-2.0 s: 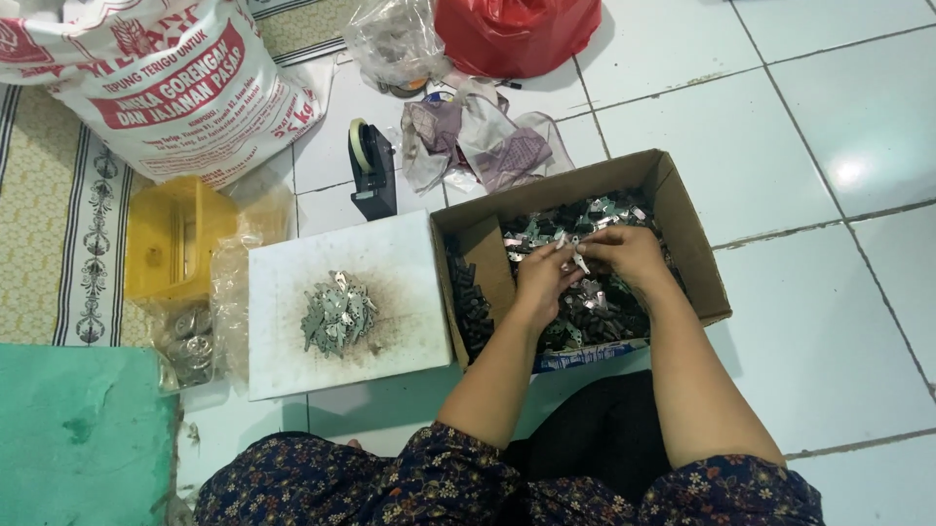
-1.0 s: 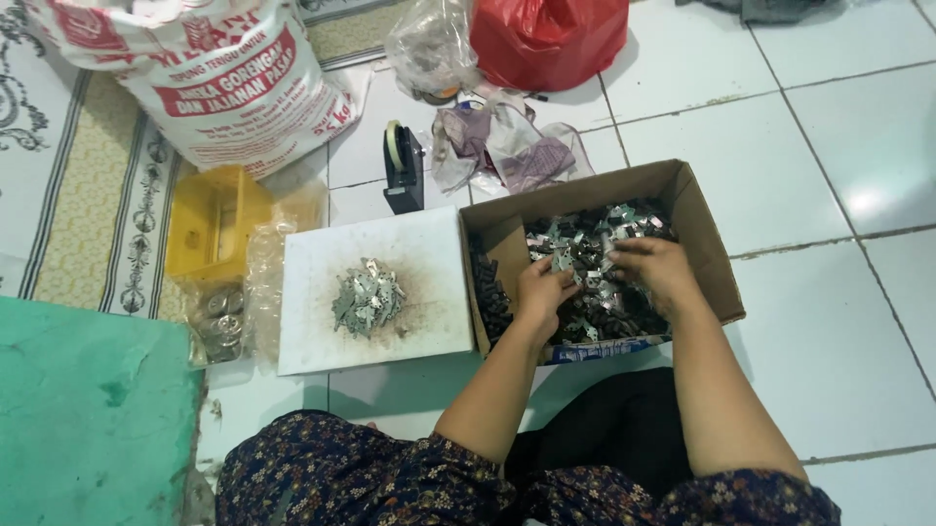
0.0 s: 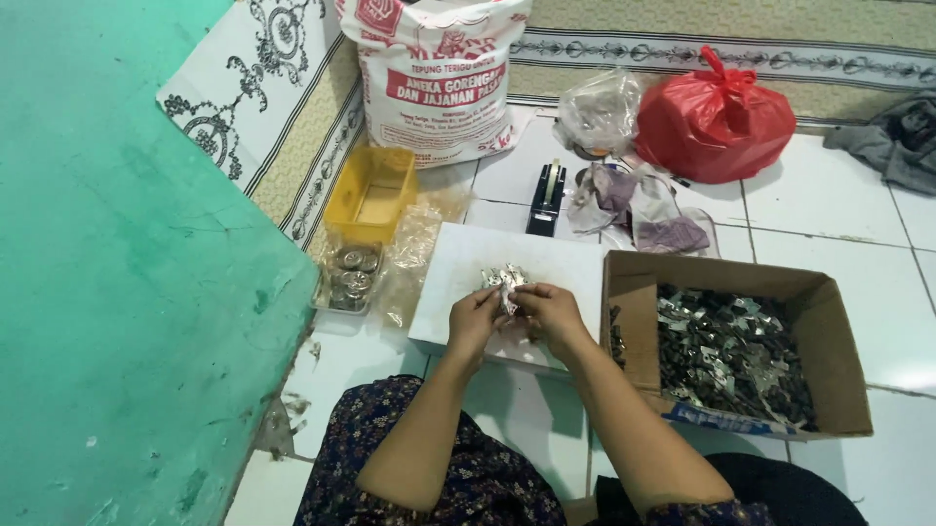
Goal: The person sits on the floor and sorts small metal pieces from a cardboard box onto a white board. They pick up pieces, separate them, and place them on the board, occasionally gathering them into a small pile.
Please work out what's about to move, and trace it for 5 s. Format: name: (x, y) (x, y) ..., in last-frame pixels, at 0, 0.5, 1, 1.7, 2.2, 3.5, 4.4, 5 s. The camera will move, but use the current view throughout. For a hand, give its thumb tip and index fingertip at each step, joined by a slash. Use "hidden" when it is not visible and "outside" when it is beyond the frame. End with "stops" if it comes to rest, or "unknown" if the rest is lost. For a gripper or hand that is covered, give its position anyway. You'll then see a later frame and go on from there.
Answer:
handful of flat metal pieces: hidden hidden hidden hidden hidden (708, 358) (690, 337) (671, 314)
left hand: (501, 290)/(502, 284) (477, 288)/(481, 269) (496, 310)/(495, 284) (525, 310)/(531, 282) (700, 348)/(712, 336) (711, 365)/(703, 353) (699, 341)/(697, 333) (679, 309)/(666, 299)
right hand: (510, 295)/(514, 288) (529, 292)/(529, 276) (517, 313)/(516, 287) (534, 307)/(531, 285) (755, 338)/(761, 325) (740, 356)/(742, 346) (736, 357)/(740, 348) (699, 362)/(696, 348)

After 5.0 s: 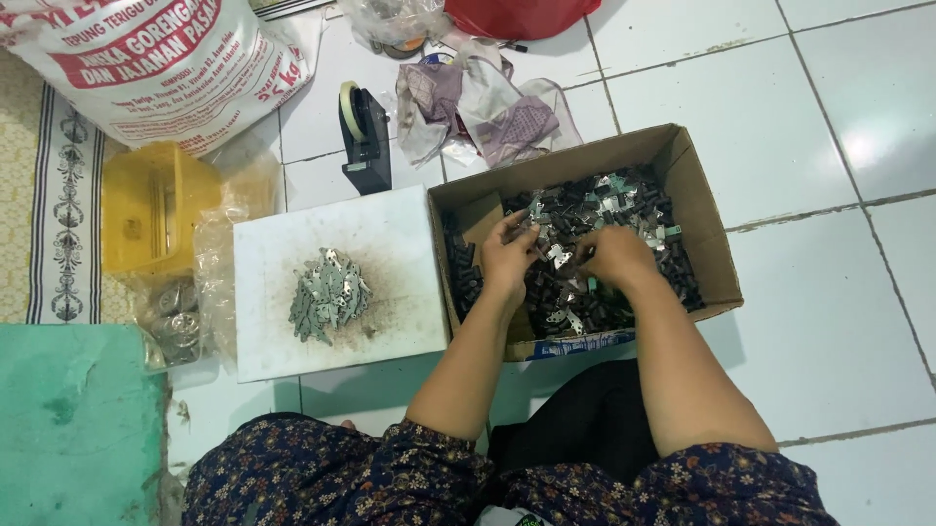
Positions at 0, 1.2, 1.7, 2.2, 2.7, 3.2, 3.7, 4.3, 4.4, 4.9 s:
handful of flat metal pieces: (532, 231) (563, 245) (566, 237) (555, 240) (536, 238) (548, 257) (567, 278) (559, 237) (532, 245) (306, 312)
left hand: (537, 225)/(525, 214) (563, 246)/(556, 225) (577, 248)/(568, 235) (568, 248)/(562, 226) (544, 246)/(536, 223) (545, 252)/(541, 227) (573, 253)/(571, 254) (551, 221)/(545, 219) (522, 228)/(520, 223) (310, 316)/(288, 283)
right hand: (581, 271)/(576, 254) (615, 229)/(635, 192) (599, 257)/(596, 239) (642, 220)/(645, 201) (608, 272)/(609, 251) (617, 282)/(613, 254) (627, 226)/(627, 199) (564, 248)/(556, 207) (535, 261)/(526, 217) (318, 297)/(329, 281)

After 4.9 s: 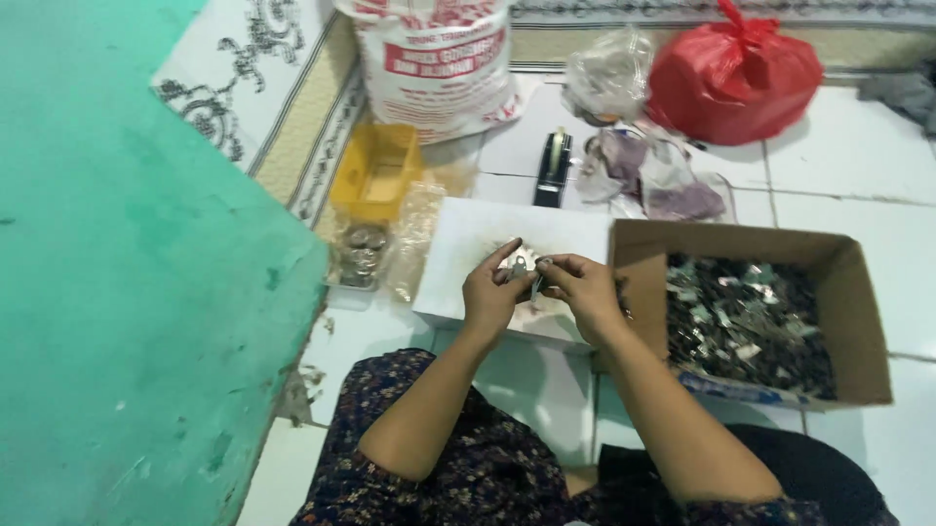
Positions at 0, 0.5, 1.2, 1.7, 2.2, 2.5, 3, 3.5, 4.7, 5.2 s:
clear plastic bag: hidden hidden hidden (402, 242) (398, 244) (376, 227) (442, 283) (591, 289) (518, 324) (505, 338)
handful of flat metal pieces: (522, 273) (493, 261) hidden hidden hidden hidden hidden hidden hidden hidden
left hand: (534, 274)/(520, 246) (476, 257)/(473, 229) (444, 246)/(444, 230) (398, 305)/(398, 310) (388, 290)/(389, 304) (375, 261)/(381, 275) (397, 252)/(376, 263) (489, 296)/(486, 280) (508, 357)/(498, 336) (497, 363)/(487, 363)
right hand: (537, 265)/(541, 259) (506, 248)/(510, 239) (452, 247)/(453, 238) (402, 307)/(405, 291) (396, 294)/(398, 294) (382, 286)/(393, 260) (487, 280)/(481, 270) (673, 276)/(672, 264) (528, 359)/(538, 338) (510, 358)/(515, 318)

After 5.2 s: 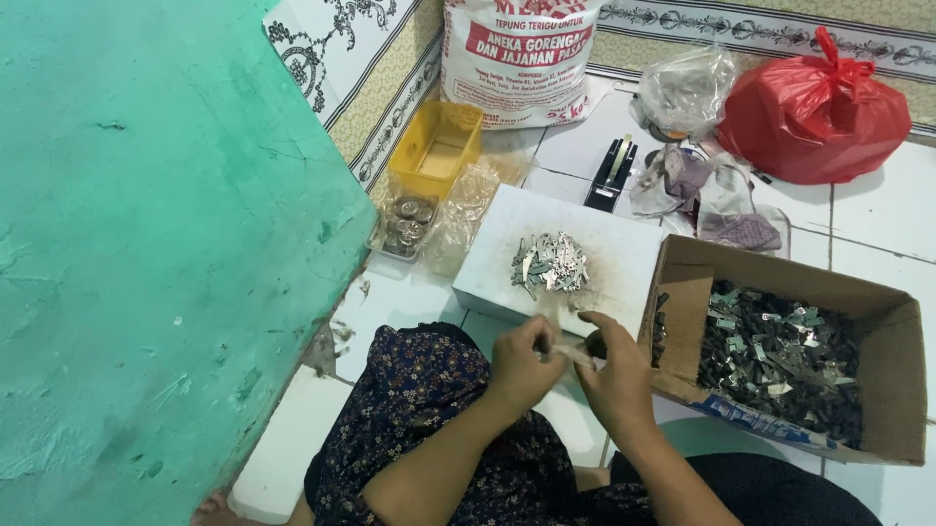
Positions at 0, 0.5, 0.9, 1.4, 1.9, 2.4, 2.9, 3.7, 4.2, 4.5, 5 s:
clear plastic bag: (567, 333) (564, 330) (501, 284) (492, 245) (501, 242) (505, 240) (513, 239) (502, 240) (500, 239) (504, 241) (510, 245)
handful of flat metal pieces: hidden hidden hidden hidden (559, 261) (575, 252) (594, 252) (551, 248) (541, 254) (534, 246) (533, 241)
left hand: (556, 357)/(546, 354) (550, 353)/(549, 316) (493, 285)/(505, 290) (490, 265)/(493, 251) (513, 276)/(512, 260) (518, 270)/(515, 261) (523, 271)/(519, 259) (524, 275)/(517, 248) (522, 272)/(513, 241) stops
right hand: (570, 354)/(581, 316) (566, 341)/(581, 314) (519, 287)/(532, 244) (533, 268)/(581, 252) (543, 276)/(580, 254) (578, 266)/(592, 258) (592, 263)/(601, 258) (549, 266)/(557, 251) (541, 270)/(548, 251) (528, 258)/(543, 244) (536, 251)/(536, 235)

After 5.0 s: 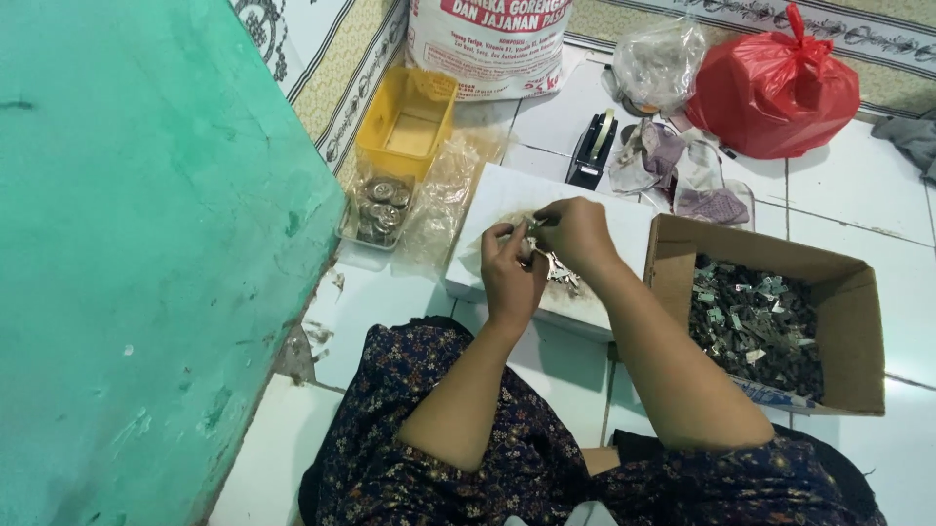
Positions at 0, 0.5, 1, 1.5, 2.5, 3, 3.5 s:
clear plastic bag: (512, 229) (493, 217) (520, 228) (536, 231) (525, 227) (506, 218) (523, 223)
handful of flat metal pieces: hidden hidden (556, 248) (580, 240) (540, 215) hidden hidden
left hand: (532, 256)/(523, 224) (491, 237)/(480, 199) (520, 245)/(510, 212) (534, 248)/(526, 216) (538, 248)/(528, 209) (510, 236)/(489, 198) (524, 239)/(510, 207)
right hand: (537, 234)/(535, 217) (545, 231)/(548, 218) (560, 259)/(558, 240) (592, 247)/(596, 226) (535, 217)/(539, 203) (525, 259)/(538, 228) (544, 257)/(552, 221)

